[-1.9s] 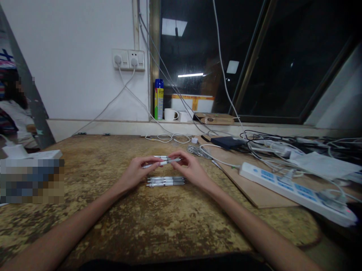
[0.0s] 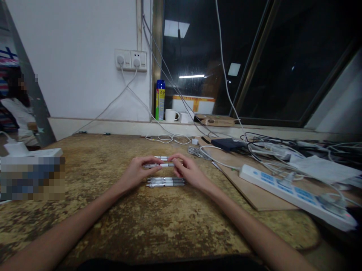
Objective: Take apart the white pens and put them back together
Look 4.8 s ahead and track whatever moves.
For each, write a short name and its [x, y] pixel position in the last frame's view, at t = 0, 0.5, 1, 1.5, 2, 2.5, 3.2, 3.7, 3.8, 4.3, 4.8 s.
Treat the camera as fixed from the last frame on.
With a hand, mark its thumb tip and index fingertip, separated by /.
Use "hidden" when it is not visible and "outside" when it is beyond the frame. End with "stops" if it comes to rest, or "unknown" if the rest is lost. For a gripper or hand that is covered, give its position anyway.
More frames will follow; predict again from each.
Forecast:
white pen with gray grip: [162, 166] [163, 166] [161, 163] [158, 159] [188, 150] stops
left hand: [162, 167]/[165, 164] [163, 167]/[165, 165] [163, 165]/[163, 159] [160, 158]/[162, 154] [149, 153]/[153, 157] [150, 159]/[153, 162] [151, 162]/[154, 164] stops
right hand: [173, 160]/[168, 162] [173, 160]/[169, 162] [173, 159]/[170, 160] [158, 142]/[156, 146] [202, 135]/[200, 143] [202, 136]/[201, 143] [204, 136]/[201, 140] [202, 135]/[199, 139] [202, 135]/[198, 138] stops

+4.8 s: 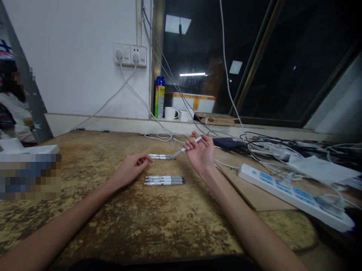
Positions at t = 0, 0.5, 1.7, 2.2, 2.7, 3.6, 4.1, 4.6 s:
white pen with gray grip: [187, 148] [188, 146] [162, 163] [160, 169] [161, 173] stops
left hand: [150, 161]/[153, 164] [150, 161]/[153, 164] [156, 160]/[156, 160] [151, 170]/[153, 168] [150, 173]/[153, 174] [145, 163]/[148, 159] [145, 164]/[148, 158] [155, 159]/[156, 160]
right hand: [202, 133]/[198, 134] [204, 134]/[198, 134] [163, 154]/[161, 163] [169, 171]/[169, 172] [173, 175]/[171, 176] [179, 159]/[175, 159] [174, 162]/[174, 160] [167, 159]/[166, 162]

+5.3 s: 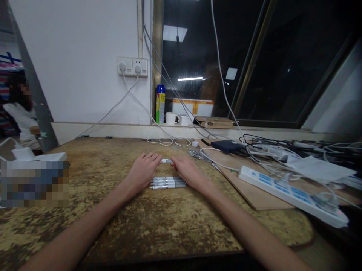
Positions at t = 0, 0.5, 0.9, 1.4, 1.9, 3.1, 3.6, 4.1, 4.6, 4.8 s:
white pen with gray grip: [166, 160] [164, 161] [166, 159] [166, 161] [166, 162] [165, 163] [162, 166] [160, 162] [152, 158] [154, 159]
thin pen ink refill: hidden hidden hidden hidden hidden hidden [169, 163] [169, 160] [163, 158] [163, 159]
left hand: [157, 164]/[161, 164] [156, 165]/[157, 167] [159, 162]/[159, 165] [162, 163]/[161, 166] [163, 164]/[163, 167] [161, 166]/[163, 169] [162, 163]/[162, 175] [161, 163]/[167, 161] [157, 161]/[163, 159] [158, 162]/[164, 160]
right hand: [172, 165]/[171, 166] [173, 165]/[171, 167] [173, 162]/[172, 162] [171, 164]/[170, 161] [171, 163]/[169, 164] [172, 162]/[170, 160] [174, 163]/[174, 163] [177, 157]/[174, 156] [181, 153]/[179, 154] [177, 156]/[175, 159]

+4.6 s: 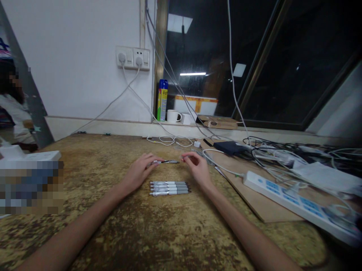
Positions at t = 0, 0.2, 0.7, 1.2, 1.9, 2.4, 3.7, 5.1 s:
thin pen ink refill: [165, 161] [166, 162] [164, 162] [165, 163] [170, 156] stops
white pen upper barrel: [186, 160] [181, 163] [174, 169] [174, 169] [184, 160] [186, 161] [183, 162] [183, 166]
left hand: [159, 164]/[165, 163] [159, 166]/[166, 163] [157, 165]/[164, 163] [156, 166]/[164, 164] [148, 161]/[154, 156] [151, 160]/[156, 157] [149, 162]/[152, 156] [153, 162]/[155, 158]
right hand: [185, 157]/[182, 157] [180, 159]/[177, 162] [173, 162]/[171, 168] [174, 163]/[171, 168] [185, 155]/[183, 160] [187, 154]/[184, 159] [182, 158]/[181, 160] [185, 155]/[182, 165]

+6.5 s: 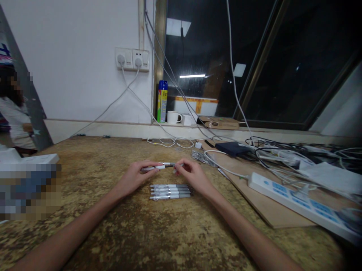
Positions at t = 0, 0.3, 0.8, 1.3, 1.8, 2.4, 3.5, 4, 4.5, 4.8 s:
white pen with gray grip: [156, 168] [156, 166] [155, 165] [159, 168] [162, 170] [162, 170] [162, 170] [163, 171] [159, 167] [158, 170]
white pen upper barrel: [176, 170] [178, 168] [182, 160] [178, 163] hidden hidden hidden hidden hidden hidden
left hand: [160, 170]/[165, 166] [160, 168]/[163, 165] [157, 166]/[160, 164] [160, 170]/[164, 166] [162, 173]/[167, 169] [163, 173]/[168, 169] [162, 172]/[167, 168] [162, 172]/[166, 170] [160, 164]/[158, 163] [162, 166]/[166, 165]
right hand: [175, 166]/[174, 170] [179, 161]/[176, 167] [181, 159]/[181, 158] [172, 166]/[173, 164] [169, 170]/[170, 168] [173, 168]/[170, 169] [174, 167]/[171, 166] [172, 168]/[168, 166] [166, 171]/[161, 171] [170, 166]/[168, 170]

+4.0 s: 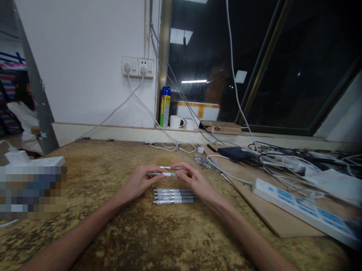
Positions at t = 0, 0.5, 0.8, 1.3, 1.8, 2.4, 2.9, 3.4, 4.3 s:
white pen with gray grip: [166, 175] [163, 171] [162, 174] [165, 176] [172, 176] [193, 170] [195, 170] [196, 170] [170, 173]
left hand: [166, 176]/[170, 174] [164, 168]/[161, 167] [166, 170]/[170, 169] [170, 176]/[170, 174] [169, 175]/[173, 173] [158, 167]/[161, 168] [154, 171]/[159, 170] [155, 173]/[160, 171] [169, 177]/[171, 171]
right hand: [176, 172]/[172, 170] [170, 175]/[165, 175] [173, 171]/[171, 174] [180, 163]/[176, 169] [182, 162]/[176, 163] [206, 151]/[200, 156] [211, 151]/[207, 155] [211, 150]/[206, 152] [172, 176]/[172, 172]

